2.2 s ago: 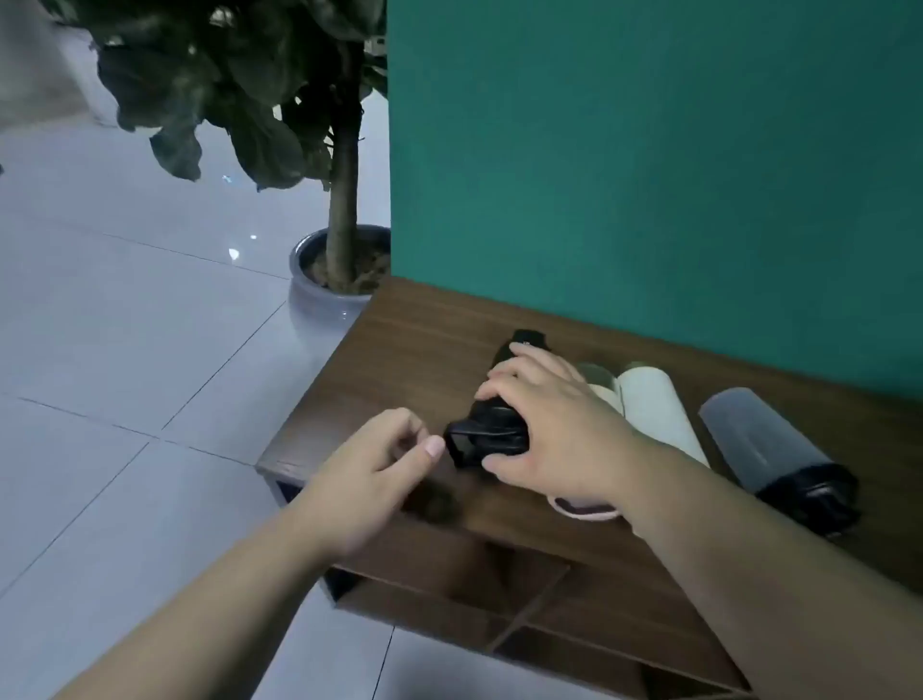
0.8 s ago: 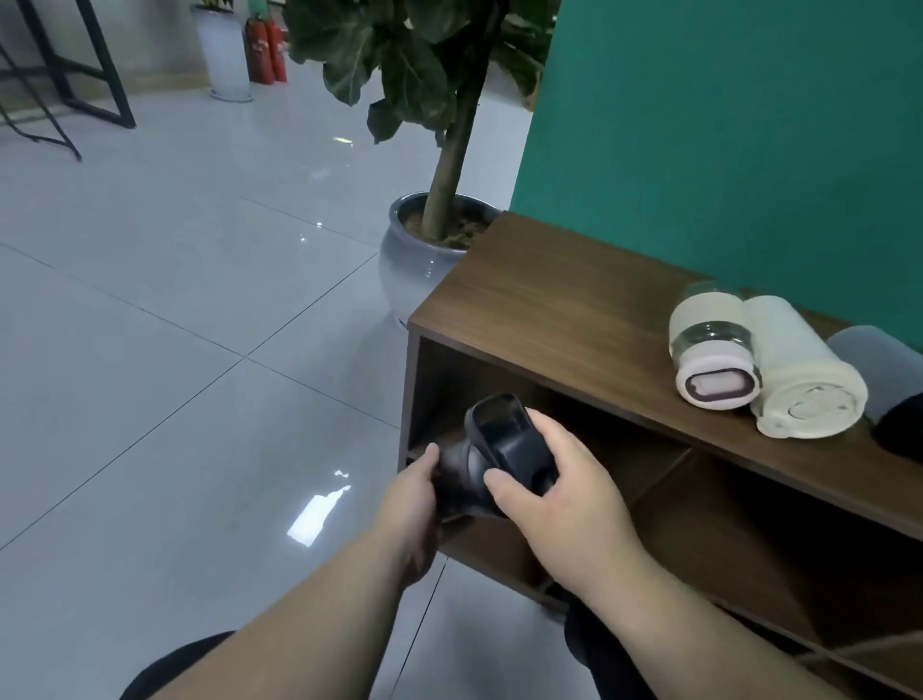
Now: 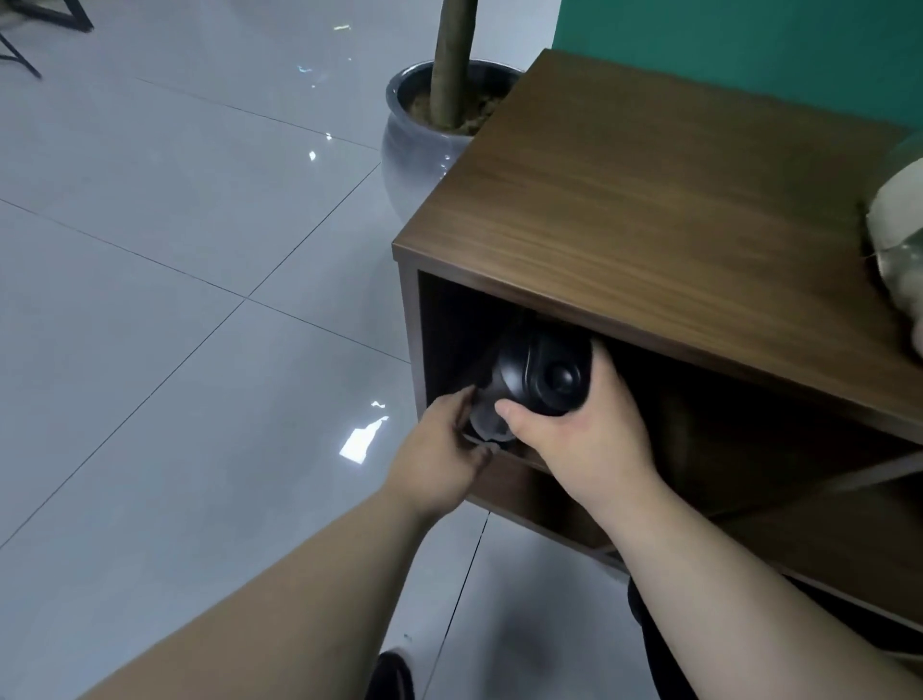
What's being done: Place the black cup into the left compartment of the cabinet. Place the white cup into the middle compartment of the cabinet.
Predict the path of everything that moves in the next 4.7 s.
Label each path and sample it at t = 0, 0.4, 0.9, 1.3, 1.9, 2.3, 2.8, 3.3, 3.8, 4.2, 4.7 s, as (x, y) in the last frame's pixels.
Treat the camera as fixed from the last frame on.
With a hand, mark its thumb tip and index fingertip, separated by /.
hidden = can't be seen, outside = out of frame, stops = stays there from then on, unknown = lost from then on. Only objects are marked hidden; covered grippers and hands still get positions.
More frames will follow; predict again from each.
black bottle: (528, 381) (514, 384) (509, 380) (510, 377) (510, 377) (512, 388) stops
glass bottle with white lid and sleeve: (901, 238) (901, 238) (901, 238) (901, 238) (901, 238) (901, 238) (901, 238) (901, 217) (811, 272) (692, 485) (637, 455)
left hand: (490, 449)/(474, 395) (488, 447)/(490, 407) (477, 442)/(484, 417) (482, 437)/(478, 401) (478, 436)/(473, 399) (471, 475)/(449, 396) (648, 516)/(626, 445) (736, 584)/(717, 547) (682, 537)/(661, 451) (644, 580)/(633, 442) (613, 532)/(611, 452)
right hand: (489, 410)/(565, 331) (472, 416)/(556, 337) (473, 401)/(550, 340) (474, 397)/(553, 343) (472, 403)/(560, 346) (510, 458)/(606, 365) (910, 528)/outside (894, 279)/outside outside (784, 586)/(873, 426) (651, 496)/(702, 402)

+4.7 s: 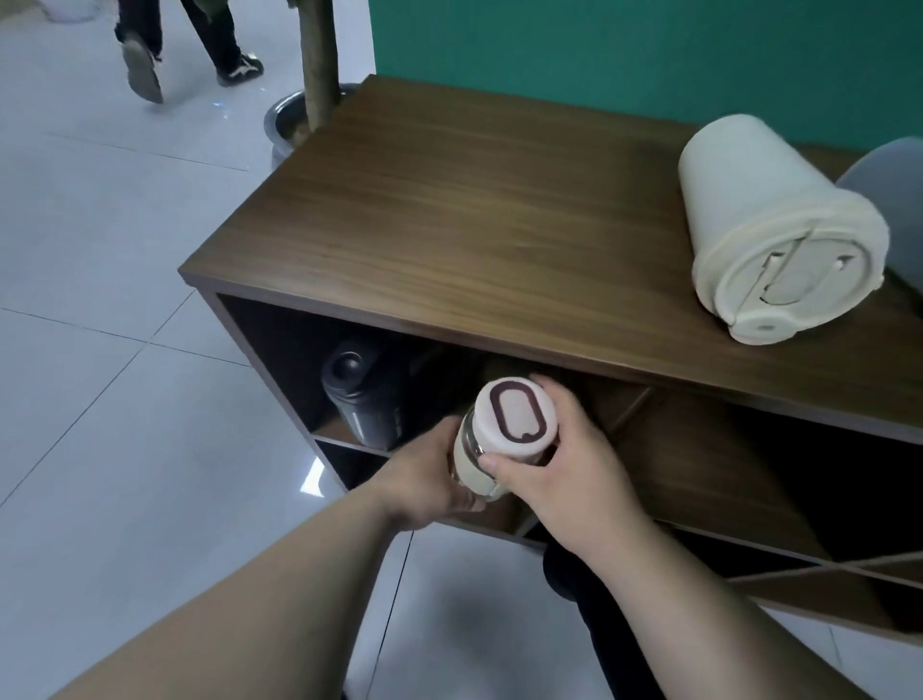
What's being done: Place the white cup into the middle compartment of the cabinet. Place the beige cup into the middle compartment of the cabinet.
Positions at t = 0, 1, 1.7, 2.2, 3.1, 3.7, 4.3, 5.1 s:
glass bottle with white lid and sleeve: (502, 436) (494, 408) (495, 416) stops
beige tumbler: (776, 228) (776, 228) (776, 228) (776, 228) (905, 470) (692, 504) (698, 460) (679, 451)
left hand: (479, 511)/(480, 438) (490, 458)/(467, 385) (482, 491)/(449, 392) (565, 525)/(544, 464) (606, 547)/(622, 494) (673, 584)/(626, 478) (700, 493)/(677, 467) (635, 503)/(620, 463)
right hand: (476, 469)/(519, 378) (460, 412)/(518, 375) (487, 462)/(574, 382) (825, 401)/outside outside (715, 551)/(795, 434) (683, 479)/(747, 423) (668, 458)/(728, 431)

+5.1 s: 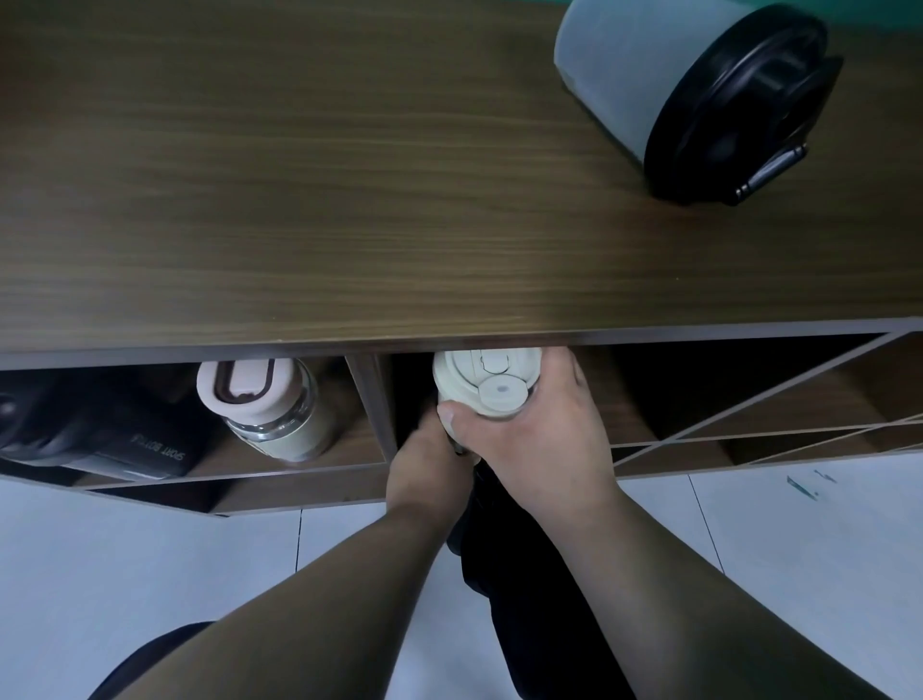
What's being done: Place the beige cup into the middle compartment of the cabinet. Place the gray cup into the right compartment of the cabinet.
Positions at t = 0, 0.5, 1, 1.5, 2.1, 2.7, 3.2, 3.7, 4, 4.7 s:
gray shaker cup with black lid: (692, 94) (692, 94) (692, 94) (660, 118) (643, 468) (622, 419) (610, 404) (612, 397) (612, 393) (627, 392)
left hand: (469, 445)/(452, 407) (492, 483)/(455, 405) (487, 484)/(474, 451) (469, 480)/(463, 477) (608, 603)/(557, 414) (630, 487)/(580, 414) (614, 441)/(585, 388) (602, 427)/(573, 375) (599, 420)/(570, 373) (604, 457)/(551, 373)
right hand: (444, 409)/(511, 358) (508, 455)/(591, 328) (688, 191)/(915, 94) (687, 97)/(807, 75) (736, 625)/(758, 423) (624, 462)/(700, 364) (611, 442)/(654, 349) (609, 429)/(659, 344) (598, 429)/(661, 342) (628, 450)/(711, 360)

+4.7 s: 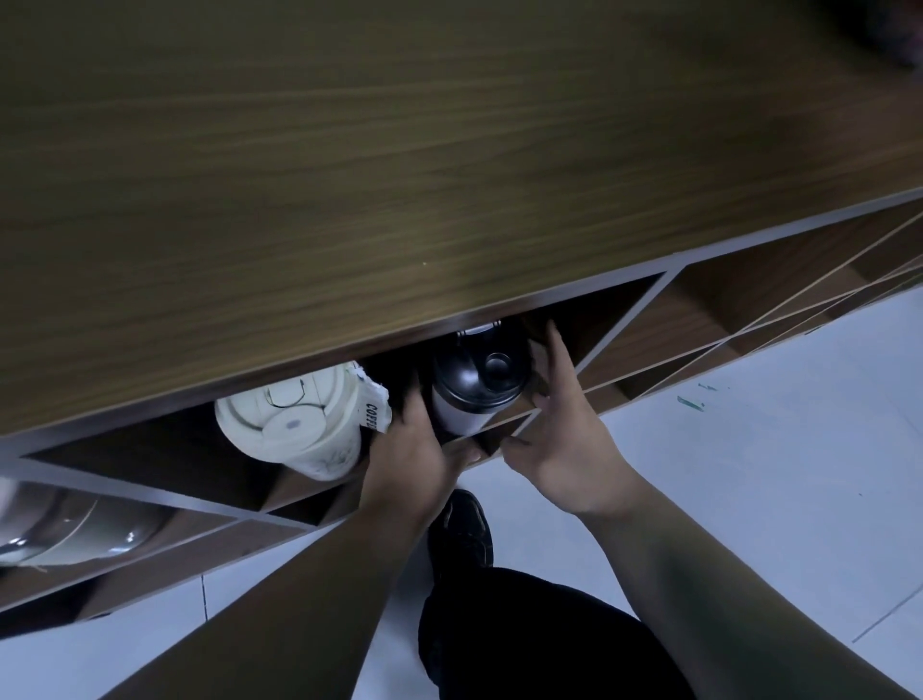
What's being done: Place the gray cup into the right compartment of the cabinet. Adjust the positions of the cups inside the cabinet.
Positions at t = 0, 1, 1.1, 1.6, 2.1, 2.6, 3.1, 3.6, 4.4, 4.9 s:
glass bottle with white lid and sleeve: (69, 525) (69, 525) (69, 525) (69, 525) (69, 525) (15, 507) (16, 498) outside outside outside
beige tumbler: (296, 421) (307, 412) (307, 412) (306, 409) (324, 413) stops
left hand: (481, 441)/(414, 367) (352, 497)/(275, 435) (346, 483)/(288, 431) (330, 470)/(319, 420) (317, 570)/(311, 541) (45, 626)/(56, 564) (65, 556)/(39, 484) (61, 578)/(48, 513) outside outside
right hand: (480, 439)/(550, 322) (221, 487)/(360, 327) (216, 479)/(340, 336) (232, 467)/(313, 345) (191, 562)/(267, 457) outside/(7, 497) outside/(22, 475) outside/(55, 466) outside outside

